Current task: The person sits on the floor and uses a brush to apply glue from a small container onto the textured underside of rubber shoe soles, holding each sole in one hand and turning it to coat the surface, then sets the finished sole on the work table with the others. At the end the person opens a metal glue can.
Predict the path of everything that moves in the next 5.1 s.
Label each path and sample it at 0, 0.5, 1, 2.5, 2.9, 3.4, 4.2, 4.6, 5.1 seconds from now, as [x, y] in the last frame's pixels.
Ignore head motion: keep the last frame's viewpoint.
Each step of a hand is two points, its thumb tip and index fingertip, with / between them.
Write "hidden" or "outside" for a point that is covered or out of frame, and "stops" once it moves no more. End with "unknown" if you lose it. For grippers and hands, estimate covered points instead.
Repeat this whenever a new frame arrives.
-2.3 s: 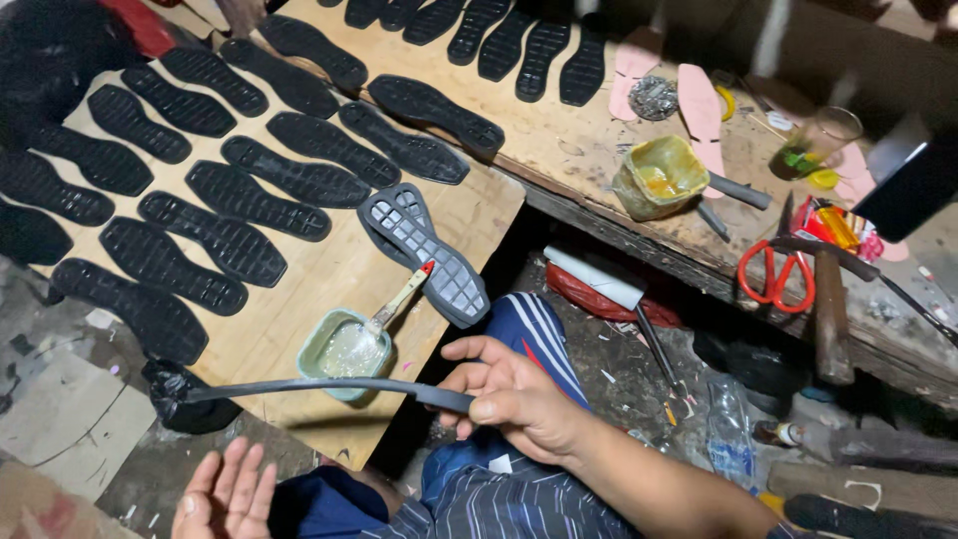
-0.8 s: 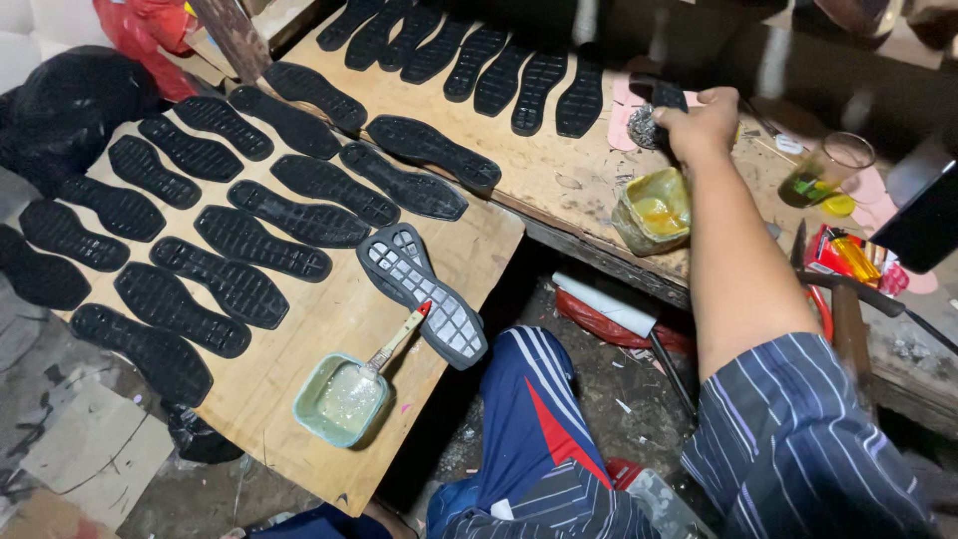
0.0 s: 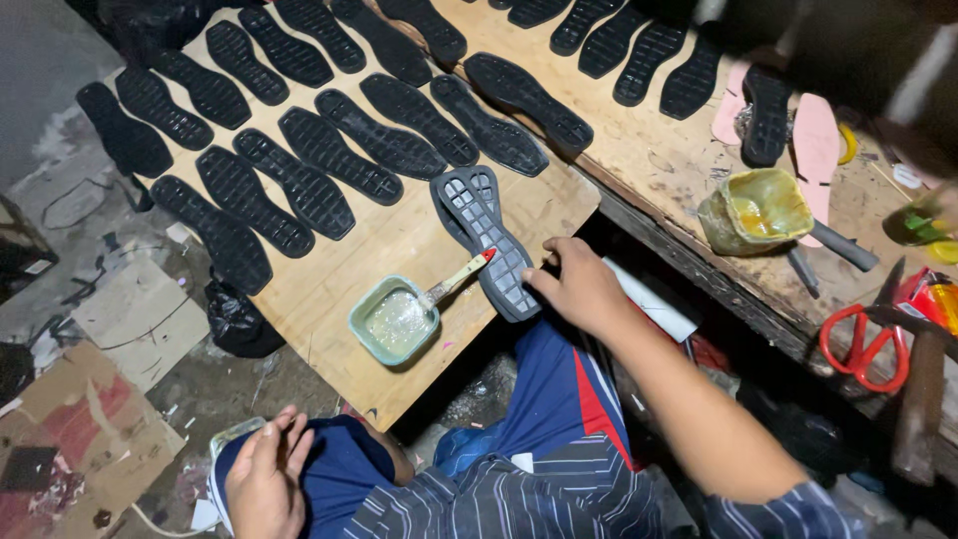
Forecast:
black rubber shoe sole: [491, 244] [491, 205] [347, 435] [363, 390] [368, 391] [359, 390] [309, 476] [321, 473] [349, 477]
cream brush with red tip: [455, 280] [455, 280] [455, 280] [399, 334] [401, 343] [420, 312] [461, 348] [472, 291] [408, 351]
small pale green glue container: [394, 322] [394, 322] [394, 322] [378, 332] [379, 334] [367, 340] stops
left hand: [267, 421]/[286, 411] [303, 423]/[322, 409] [322, 413]/[336, 377] [388, 374]/[367, 342] [392, 373]/[370, 342] [344, 367]/[362, 357] [265, 452]/[298, 390] [287, 471]/[309, 381] [319, 487]/[335, 372]
right hand: [533, 268]/[553, 243] [528, 223]/[537, 217] [430, 377]/[426, 374] [415, 338]/[379, 323] [409, 356]/[388, 342] [416, 325]/[411, 310] [464, 317]/[461, 332] [479, 279]/[467, 283] [404, 359]/[406, 340]

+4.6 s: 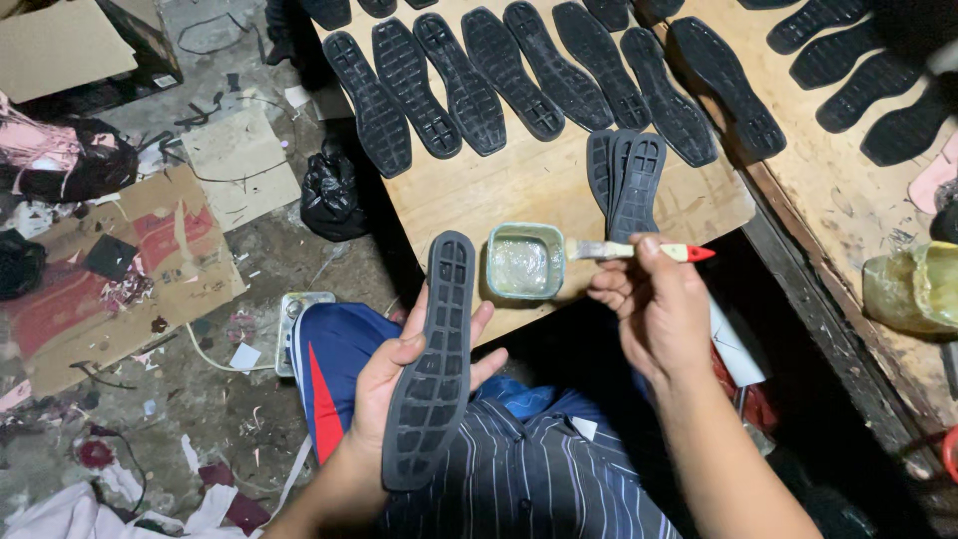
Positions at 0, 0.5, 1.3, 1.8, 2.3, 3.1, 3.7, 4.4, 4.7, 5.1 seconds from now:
black rubber shoe sole: [437, 361] [472, 374] [470, 374] [472, 374] [461, 376] [450, 369] [445, 362] [449, 317] [431, 278] [444, 349]
cream brush with red tip: [636, 252] [569, 282] [606, 299] [606, 287] [609, 295] [579, 332] [603, 291] [556, 263] [562, 288] [536, 261]
left hand: [419, 345]/[446, 274] [458, 370]/[477, 275] [457, 383]/[482, 285] [450, 383]/[482, 287] [439, 380]/[476, 285] [424, 361]/[472, 275] [420, 351]/[462, 284] [430, 294]/[433, 242] [409, 263]/[409, 206] [430, 323]/[431, 271]
right hand: [649, 242]/[630, 243] [562, 288]/[566, 273] [586, 294]/[599, 279] [587, 285]/[597, 276] [589, 305]/[595, 284] [562, 346]/[560, 325] [581, 301]/[585, 284] [552, 269]/[555, 259] [554, 293]/[556, 279] [529, 269]/[537, 252]

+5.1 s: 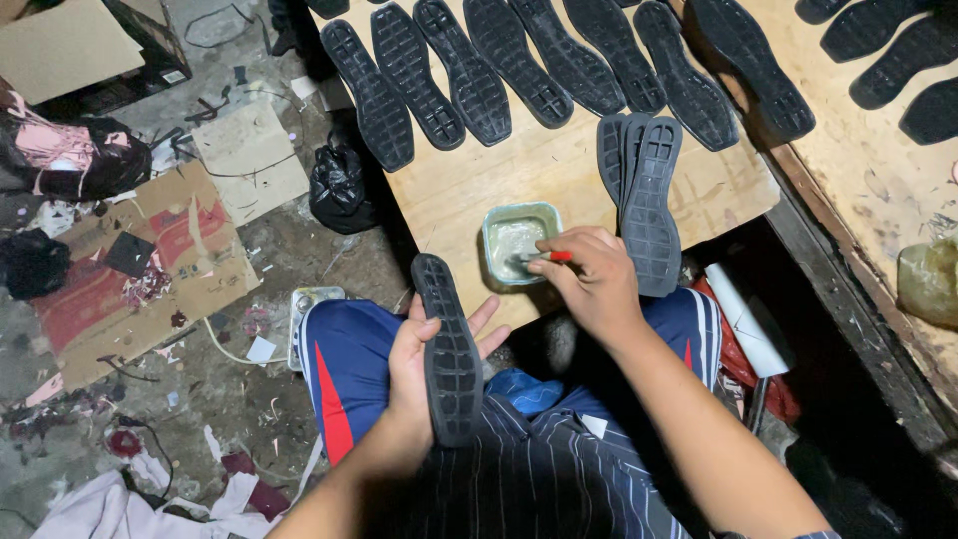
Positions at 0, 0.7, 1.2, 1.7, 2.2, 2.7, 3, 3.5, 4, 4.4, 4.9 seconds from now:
black rubber shoe sole: [448, 349] [465, 334] [414, 327] [461, 345] [461, 336] [477, 317] [450, 287] [462, 272] [437, 250] [451, 248] [449, 251]
cream brush with red tip: [542, 258] [524, 241] [583, 295] [587, 340] [570, 366] [583, 350] [600, 372] [569, 378] [564, 421] [579, 396] [558, 401]
left hand: [432, 323]/[434, 268] [445, 310]/[440, 261] [381, 301]/[423, 265] [415, 364]/[480, 269] [417, 362]/[463, 265] [431, 347]/[483, 242] [408, 321]/[452, 221] [417, 318]/[455, 206] [400, 289]/[416, 178] [414, 273]/[429, 175] [421, 268]/[421, 185]
right hand: [534, 265]/[543, 247] [521, 252]/[528, 236] [600, 275]/[591, 272] [569, 357]/[580, 325] [554, 380]/[558, 363] [556, 371]/[559, 354] [572, 384]/[577, 365] [546, 395]/[547, 378] [538, 424]/[537, 407] [553, 406]/[544, 380] [535, 400]/[533, 383]

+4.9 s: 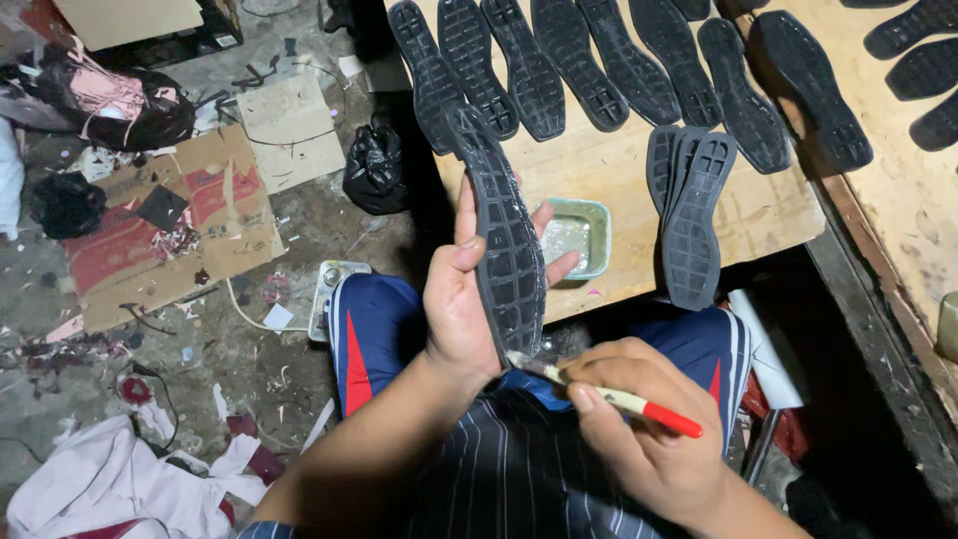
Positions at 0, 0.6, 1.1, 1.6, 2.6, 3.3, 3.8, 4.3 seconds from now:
black rubber shoe sole: [503, 235] [516, 244] [538, 264] [538, 278] [459, 298] [472, 302] [523, 303] [522, 328]
cream brush with red tip: [602, 394] [621, 411] [604, 374] [578, 416] [587, 242] [638, 272] [618, 304] [636, 277]
left hand: [476, 248]/[482, 168] [476, 241]/[519, 168] [476, 243]/[549, 184] [444, 238]/[550, 206] [362, 284]/[456, 225] [379, 289]/[470, 229] [462, 313]/[522, 237] [437, 295]/[539, 262]
right hand: [578, 391]/[578, 374] [590, 417]/[586, 399] [588, 391]/[591, 358] [561, 426]/[553, 400] [575, 251]/[589, 244] [633, 262]/[629, 257] [593, 305]/[601, 289] [608, 292]/[612, 270]

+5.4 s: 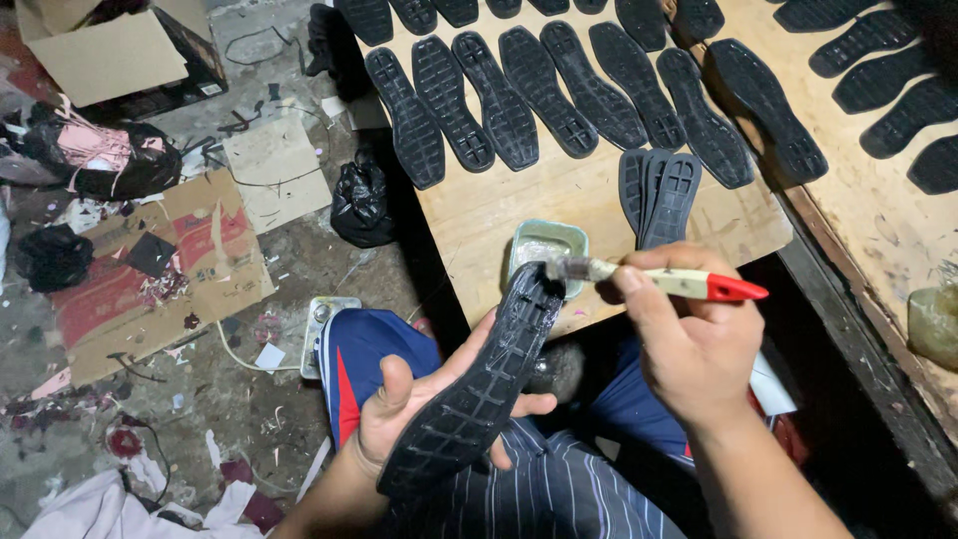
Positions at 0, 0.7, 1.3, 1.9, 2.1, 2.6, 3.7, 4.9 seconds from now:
black rubber shoe sole: [486, 379] [485, 380] [474, 338] [455, 304] [439, 314] [435, 329] [464, 323] [471, 269]
cream brush with red tip: [654, 279] [641, 306] [522, 428] [520, 437] [587, 276] [543, 252] [579, 334] [550, 446]
left hand: [383, 361]/[510, 312] [384, 369]/[501, 317] [386, 297]/[486, 262] [367, 269]/[445, 220] [363, 280]/[440, 246] [364, 303]/[441, 269] [372, 306]/[472, 258] [382, 246]/[461, 196]
right hand: [622, 282]/[628, 266] [618, 316]/[626, 300] [511, 434]/[510, 411] [515, 427]/[513, 408] [565, 290]/[567, 272] [529, 261]/[543, 252] [572, 354]/[570, 338] [536, 455]/[530, 432]

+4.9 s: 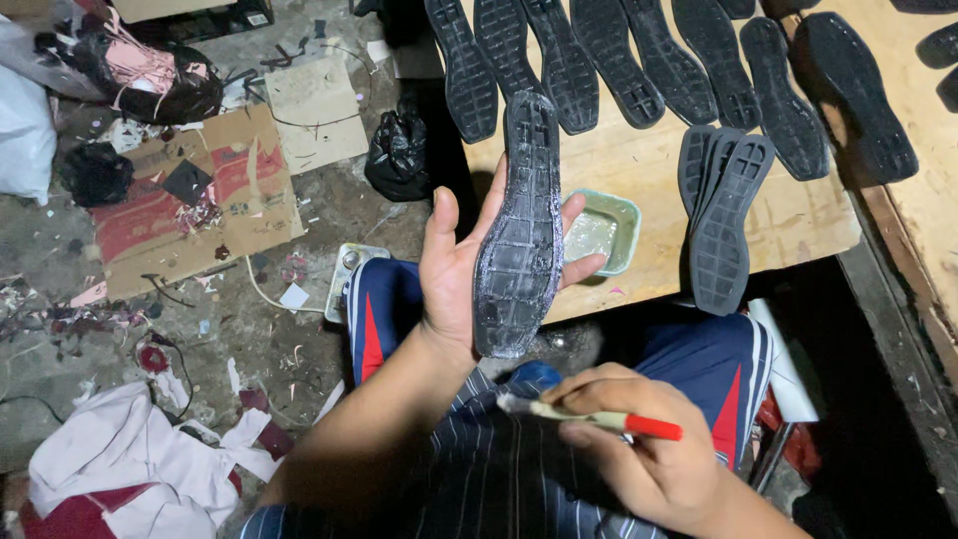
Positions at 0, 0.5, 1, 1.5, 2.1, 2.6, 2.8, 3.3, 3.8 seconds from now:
black rubber shoe sole: [524, 228] [534, 234] [566, 262] [557, 322] [533, 353] [527, 350] [534, 342] [527, 266] [502, 288]
cream brush with red tip: [588, 418] [612, 396] [623, 337] [764, 282] [764, 279] [813, 281] [759, 306] [574, 372] [694, 240]
left hand: [436, 191]/[522, 149] [453, 189]/[539, 154] [482, 217]/[579, 198] [454, 269]/[581, 256] [417, 306]/[559, 306] [410, 296]/[551, 295] [421, 289]/[558, 287] [435, 219]/[535, 188] [420, 244]/[515, 219]
right hand: [572, 426]/[570, 402] [589, 407]/[593, 392] [599, 345]/[610, 324] [723, 290]/[736, 266] [749, 271]/[762, 251] [783, 278]/[795, 263] [737, 310]/[748, 283] [549, 400]/[551, 370] [709, 236]/[696, 236]

